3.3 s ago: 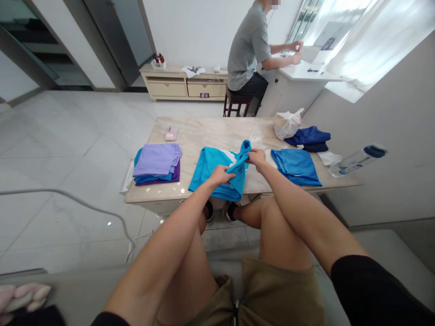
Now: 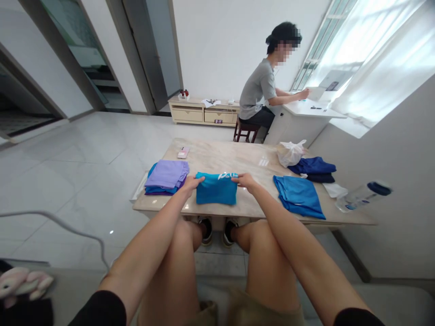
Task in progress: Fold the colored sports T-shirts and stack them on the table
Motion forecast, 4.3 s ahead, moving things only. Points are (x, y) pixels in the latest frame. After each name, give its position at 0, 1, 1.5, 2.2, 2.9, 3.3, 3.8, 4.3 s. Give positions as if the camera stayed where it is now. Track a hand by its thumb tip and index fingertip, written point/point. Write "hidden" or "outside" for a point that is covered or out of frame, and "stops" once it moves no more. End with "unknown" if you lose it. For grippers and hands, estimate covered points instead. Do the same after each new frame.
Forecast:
turquoise T-shirt with white print: (217, 188) (213, 194) (214, 193) (351, 270) (310, 196) stops
left hand: (210, 178)/(205, 181) (199, 187)/(196, 184) (208, 193)/(206, 190) (228, 189)/(227, 190) (225, 190)/(223, 189) (220, 191)/(220, 188) (178, 188)/(177, 184) (171, 188)/(169, 185)
right hand: (229, 182)/(231, 182) (230, 187)/(235, 187) (222, 191)/(225, 190) (363, 260)/(366, 262) (306, 204)/(310, 205) (262, 185)/(261, 185) (216, 201)/(217, 196) (213, 199)/(213, 195)

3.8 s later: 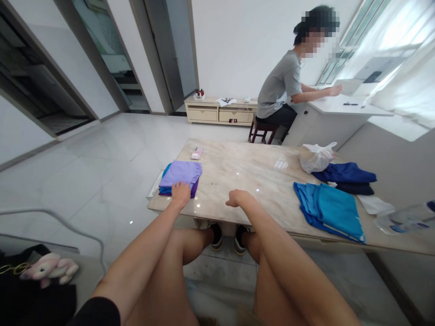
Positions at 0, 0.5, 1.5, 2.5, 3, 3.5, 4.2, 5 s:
lavender T-shirt with colorful print: (182, 173) (184, 173) (211, 171) (242, 180) (216, 181) (245, 189) (238, 187) (243, 206)
left hand: (190, 189)/(189, 185) (184, 188)/(182, 186) (209, 161)/(205, 162) (242, 178)/(234, 182) (227, 168)/(225, 172) (242, 172)/(231, 168) (235, 171)/(233, 173) (250, 189)/(247, 180)
right hand: (229, 206)/(230, 201) (226, 204)/(226, 200) (236, 193)/(237, 177) (269, 163)/(265, 161) (234, 172)/(235, 181) (241, 177)/(243, 181) (253, 168)/(252, 176) (250, 172)/(244, 172)

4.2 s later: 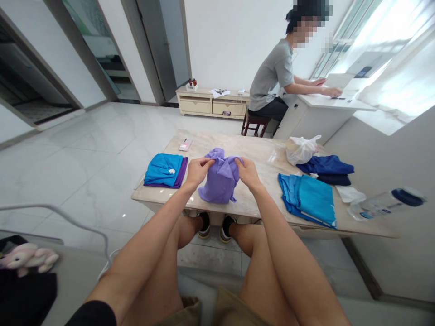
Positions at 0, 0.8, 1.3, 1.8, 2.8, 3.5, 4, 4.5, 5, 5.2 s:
lavender T-shirt with colorful print: (220, 177) (223, 195) (226, 185) (227, 187) (219, 202) (225, 102) (223, 163) (221, 167) (221, 177) (217, 173)
left hand: (216, 161)/(214, 163) (229, 179)/(228, 170) (206, 190)/(206, 189) (201, 184)/(203, 184) (198, 192)/(195, 190) unknown
right hand: (234, 158)/(233, 166) (229, 162)/(224, 162) (270, 150)/(268, 147) unknown

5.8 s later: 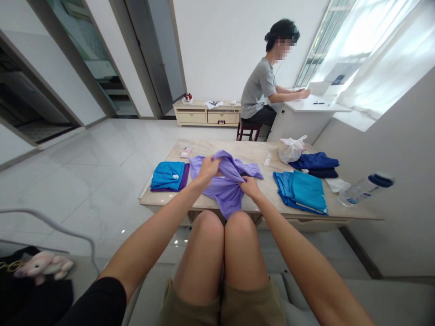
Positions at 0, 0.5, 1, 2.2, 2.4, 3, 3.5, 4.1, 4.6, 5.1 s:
lavender T-shirt with colorful print: (226, 179) (229, 168) (230, 141) (229, 175) (228, 186) (227, 183) (226, 171) (228, 187) (227, 193) (228, 187)
left hand: (222, 159)/(223, 160) (141, 145)/(152, 145) (147, 99)/(152, 97) (195, 198)/(189, 197) (195, 201)/(191, 200) (205, 184)/(201, 178) (209, 158)/(204, 154) (201, 192)/(198, 192) (200, 189)/(197, 181) (206, 169)/(203, 162)
right hand: (236, 183)/(233, 182) (305, 155)/(292, 152) unknown

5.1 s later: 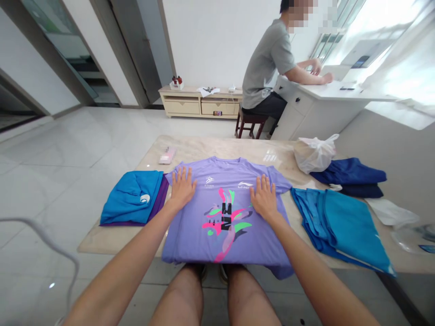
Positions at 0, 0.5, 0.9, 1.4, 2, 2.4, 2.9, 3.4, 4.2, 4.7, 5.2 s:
left hand: (195, 183)/(190, 172) outside/(194, 315) outside/(184, 321) outside/(185, 323) outside outside outside outside outside outside outside
right hand: (252, 190)/(257, 179) outside/(252, 302) outside/(245, 320) outside/(243, 324) outside outside (245, 280)/(246, 278) (244, 242)/(242, 235) (285, 246)/(279, 248) (258, 243)/(255, 240) (289, 261)/(288, 256)

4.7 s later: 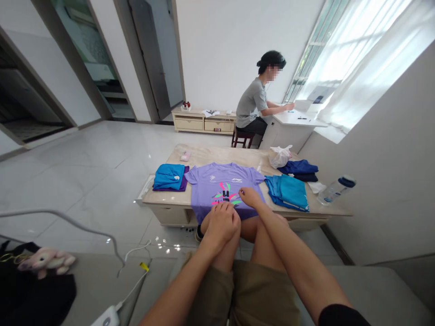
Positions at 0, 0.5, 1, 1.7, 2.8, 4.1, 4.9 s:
lavender T-shirt with colorful print: (224, 187) (224, 187) (224, 187) (223, 192) (219, 190) (219, 195) (231, 191)
left hand: (234, 212)/(236, 207) (202, 215)/(206, 204) (201, 188)/(201, 184) (199, 182)/(196, 177) (200, 182)/(198, 176) (197, 175)/(196, 170) (223, 172)/(225, 167)
right hand: (241, 193)/(240, 195) (254, 197)/(255, 198) (247, 184)/(246, 180) (260, 179)/(264, 180) (234, 183)/(236, 176) (226, 158)/(224, 163) (259, 165)/(257, 169)

